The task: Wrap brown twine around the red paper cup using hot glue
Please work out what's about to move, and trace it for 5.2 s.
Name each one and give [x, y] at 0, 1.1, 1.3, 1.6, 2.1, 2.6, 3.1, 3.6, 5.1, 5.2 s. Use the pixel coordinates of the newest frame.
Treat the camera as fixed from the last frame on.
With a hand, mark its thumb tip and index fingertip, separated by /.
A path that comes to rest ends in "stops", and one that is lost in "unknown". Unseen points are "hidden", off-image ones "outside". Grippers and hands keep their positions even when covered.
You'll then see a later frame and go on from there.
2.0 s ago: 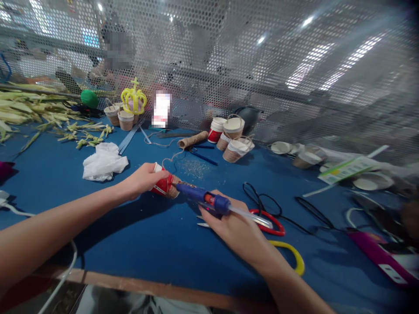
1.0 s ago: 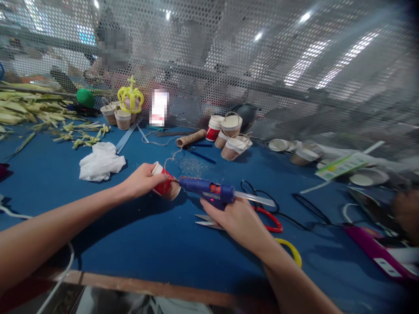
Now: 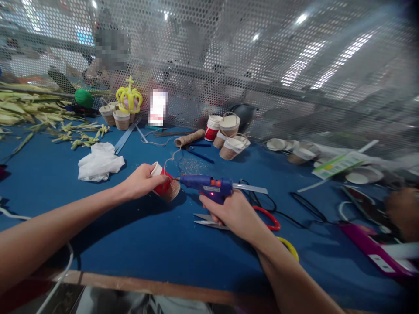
red paper cup: [166, 183] [163, 180] [163, 180] [163, 182] [166, 183] [166, 184] [166, 181] [173, 191] [176, 196] [176, 196]
blue hot glue gun: [209, 186] [199, 202] [198, 203] [204, 193] [207, 187] [215, 173] [212, 169] [219, 175] stops
brown twine strand: [166, 161] [166, 161] [166, 161] [166, 161] [166, 161] [166, 161] [166, 161] [177, 164] [190, 177] [191, 177]
left hand: [169, 178]/[167, 184] [165, 174]/[160, 182] [165, 173]/[162, 182] [169, 176]/[170, 183] [170, 178]/[166, 185] [168, 178]/[165, 185] [169, 176]/[164, 183] [175, 188]/[171, 193] [178, 191]/[174, 193] [178, 191]/[175, 193]
right hand: [201, 196]/[215, 211] [200, 207]/[202, 214] [200, 208]/[202, 215] [205, 201]/[199, 206] [206, 197]/[201, 203] [205, 182]/[209, 186] [209, 170]/[217, 181] [177, 166]/[172, 179] [191, 166]/[190, 172] [190, 167]/[190, 173]

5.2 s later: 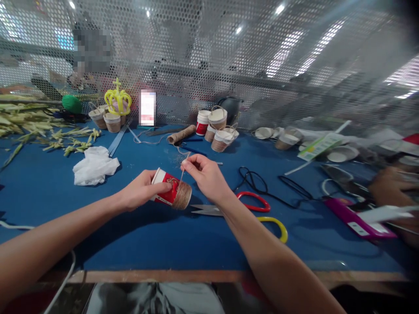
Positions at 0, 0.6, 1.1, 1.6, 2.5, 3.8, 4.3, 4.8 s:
red paper cup: [172, 189] [171, 188] [172, 188] [171, 187] [160, 171] [159, 171] [167, 175] [164, 185]
brown twine strand: [183, 170] [183, 169] [182, 165] [182, 164] [169, 155] stops
left hand: [174, 185]/[171, 188] [172, 186]/[171, 185] [172, 189]/[171, 187] [171, 190]/[169, 189] [161, 162]/[161, 164] [159, 153]/[168, 162] [172, 169]/[174, 175] [171, 174]/[166, 181]
right hand: [183, 162]/[183, 167] [183, 162]/[183, 168] [178, 167]/[180, 174] [178, 168]/[180, 174] [182, 160]/[178, 159] [168, 184]/[173, 159] [177, 180]/[179, 166] [168, 198]/[170, 172]

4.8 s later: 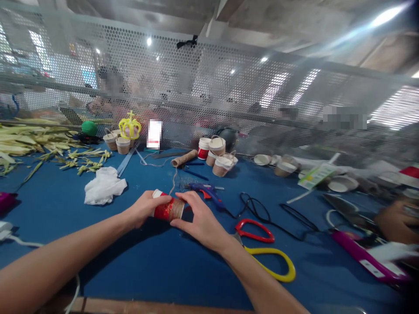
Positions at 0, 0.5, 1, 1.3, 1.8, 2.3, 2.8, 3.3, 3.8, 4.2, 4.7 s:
red paper cup: [168, 208] [168, 208] [166, 204] [165, 206] [169, 200] [167, 197] stops
blue hot glue gun: [204, 189] [204, 189] [204, 189] [205, 191] [213, 181] [203, 198] [199, 201] [198, 204] stops
left hand: [174, 197]/[169, 204] [173, 198]/[170, 203] [169, 199]/[166, 203] [168, 202]/[168, 205] [172, 195]/[169, 200] [170, 194]/[174, 197] [171, 192]/[172, 196] stops
right hand: [171, 222]/[173, 195] [173, 217]/[176, 196] [198, 186]/[198, 183] [211, 200]/[210, 198] [203, 191]/[205, 199] [198, 209]/[210, 222] [198, 211]/[196, 214] [198, 218]/[193, 219] [198, 213]/[195, 217] stops

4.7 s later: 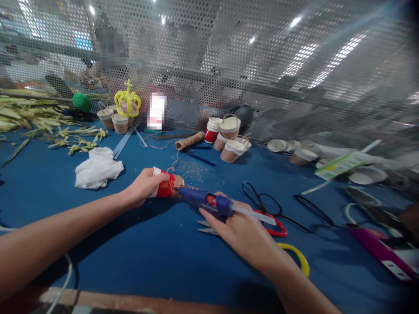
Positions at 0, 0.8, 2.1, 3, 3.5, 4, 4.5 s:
blue hot glue gun: [208, 200] [208, 201] [213, 192] [215, 192] [211, 200] [207, 203] [216, 195]
left hand: [172, 177]/[175, 181] [172, 178]/[173, 183] [174, 186]/[177, 190] [173, 189]/[176, 189] [173, 181]/[176, 185] [172, 180]/[175, 184] [176, 184]/[178, 186]
right hand: [206, 206]/[203, 209] [207, 208]/[204, 211] [220, 205]/[203, 201] [221, 206]/[204, 203] [207, 207]/[204, 207] [206, 210]/[203, 212] [211, 202]/[205, 203]

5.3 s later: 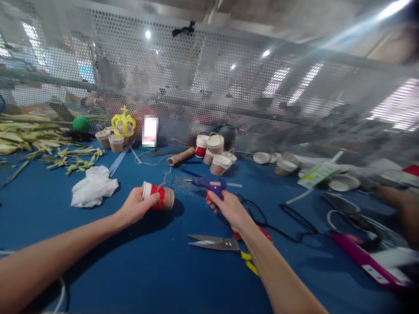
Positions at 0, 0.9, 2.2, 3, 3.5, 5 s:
red paper cup: [158, 196] [162, 205] [166, 220] [166, 217] [166, 214] [157, 203]
blue hot glue gun: [210, 185] [212, 196] stops
brown twine strand: [166, 175] [164, 183] [177, 194] [176, 195] [175, 190] [164, 179]
left hand: [163, 195]/[160, 199] [164, 206]/[160, 213] [166, 216]/[162, 217] [167, 220]/[164, 219] [168, 220]/[166, 218] [157, 192]/[162, 193]
right hand: [208, 191]/[209, 199] [160, 182]/[158, 194] [176, 190]/[177, 197] [174, 194]/[175, 200] [173, 194]/[173, 201] [168, 205]/[167, 194]

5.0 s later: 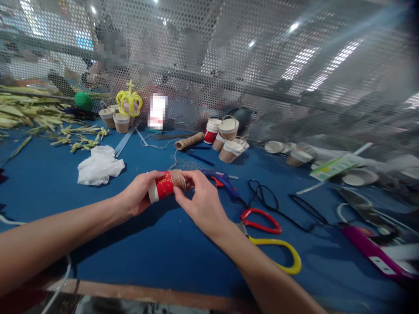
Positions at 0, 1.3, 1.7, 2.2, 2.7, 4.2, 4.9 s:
red paper cup: [166, 185] [176, 194] [177, 207] [172, 201] [170, 192] hidden [168, 186]
blue hot glue gun: [219, 179] [219, 179] [219, 179] [219, 179] [221, 173] [210, 199] [212, 199]
brown twine strand: [175, 161] [184, 175] [174, 172] [163, 159] stops
left hand: [166, 174]/[172, 176] [179, 186]/[179, 194] [183, 193]/[171, 207] [176, 188]/[167, 202] [171, 182]/[165, 196] unknown
right hand: [178, 188]/[178, 177] [189, 183]/[181, 180] [180, 166]/[169, 176] [222, 156]/[216, 163] [224, 182]/[224, 177] [205, 207]/[198, 209] [210, 211]/[198, 210]

